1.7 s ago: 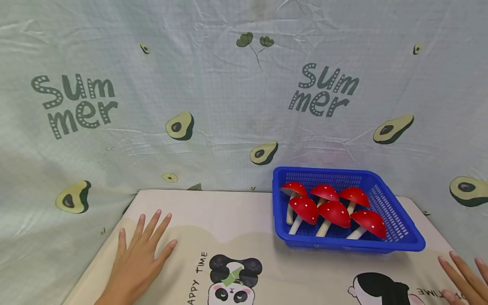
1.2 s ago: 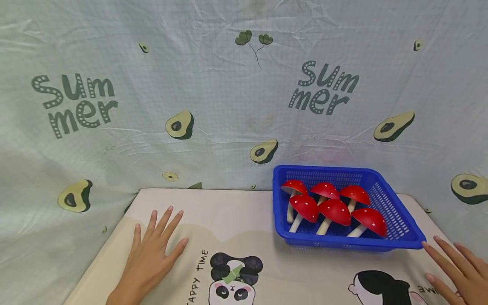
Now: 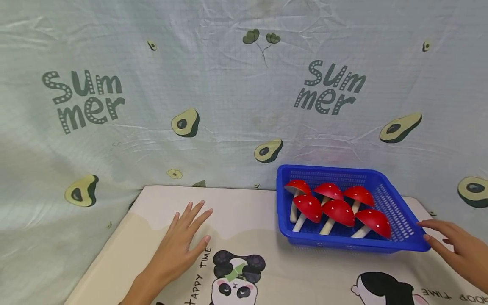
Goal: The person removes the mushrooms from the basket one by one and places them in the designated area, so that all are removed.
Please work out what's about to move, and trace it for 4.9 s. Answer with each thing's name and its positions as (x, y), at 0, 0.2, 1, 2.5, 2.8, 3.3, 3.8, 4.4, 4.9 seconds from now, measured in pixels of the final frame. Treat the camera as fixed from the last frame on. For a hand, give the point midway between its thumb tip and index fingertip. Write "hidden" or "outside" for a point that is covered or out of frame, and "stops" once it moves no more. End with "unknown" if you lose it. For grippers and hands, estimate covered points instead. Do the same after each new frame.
left hand: (209, 223) (213, 223) (246, 218) (294, 190) (303, 191) (310, 193) (315, 201) (311, 207) (313, 211)
right hand: (415, 230) (414, 228) (406, 216) (395, 207) (394, 208) (398, 207) stops

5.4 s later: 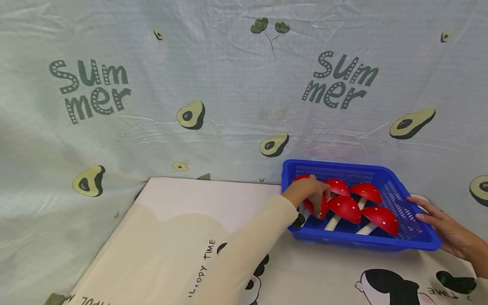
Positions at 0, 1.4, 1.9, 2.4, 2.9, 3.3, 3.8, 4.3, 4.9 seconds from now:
red-capped toy mushroom: (313, 209) (315, 193) (309, 186) (305, 173) (291, 174) (281, 174) (264, 182) (248, 186) (240, 191)
left hand: (319, 208) (324, 197) (317, 185) (311, 169) (295, 167) (285, 168) (268, 176) (254, 180) (244, 185)

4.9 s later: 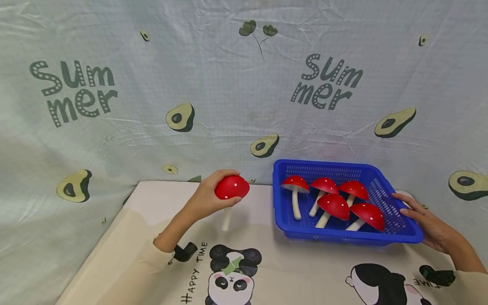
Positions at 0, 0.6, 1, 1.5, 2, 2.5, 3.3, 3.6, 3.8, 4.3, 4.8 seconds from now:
red-capped toy mushroom: (231, 192) (226, 194) (219, 192) (213, 192) (208, 189) (208, 188) (207, 187) (206, 188) (205, 188) (207, 186) (208, 185)
left hand: (236, 187) (231, 187) (223, 186) (218, 185) (214, 184) (210, 181) stops

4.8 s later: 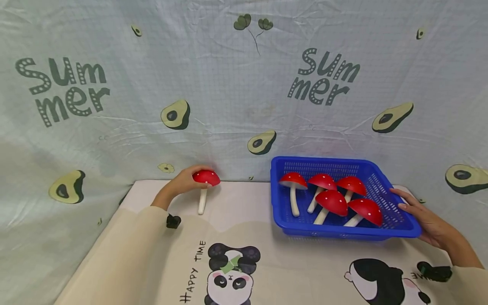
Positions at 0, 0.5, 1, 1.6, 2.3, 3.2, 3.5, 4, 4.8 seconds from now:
left hand: (209, 179) (209, 184) (208, 185) (209, 188) (212, 177) (237, 178) (244, 178) (259, 177) (290, 179)

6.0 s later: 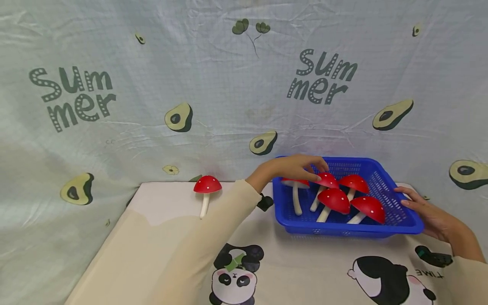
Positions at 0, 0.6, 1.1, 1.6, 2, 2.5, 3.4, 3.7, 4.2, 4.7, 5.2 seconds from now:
red-capped toy mushroom: (332, 204) (332, 204) (332, 204) (333, 205) (333, 205) (328, 200) (307, 168) (293, 171) (284, 175) (273, 176) (263, 175)
left hand: (320, 177) (327, 181) (335, 194) (338, 202) (336, 204) (333, 198) (308, 164) (294, 165) (289, 168) (276, 168) (264, 166)

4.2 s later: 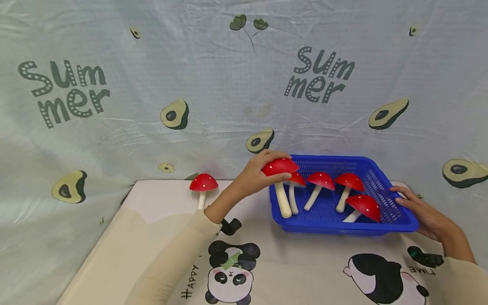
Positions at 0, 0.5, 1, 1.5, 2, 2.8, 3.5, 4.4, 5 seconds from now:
red-capped toy mushroom: (281, 173) (269, 174) (260, 174) (243, 179) (229, 181) (227, 181) (226, 182) (230, 181) (232, 186)
left hand: (286, 167) (273, 167) (261, 164) (246, 170) (232, 175) (231, 176) (231, 176) (234, 176) (235, 182)

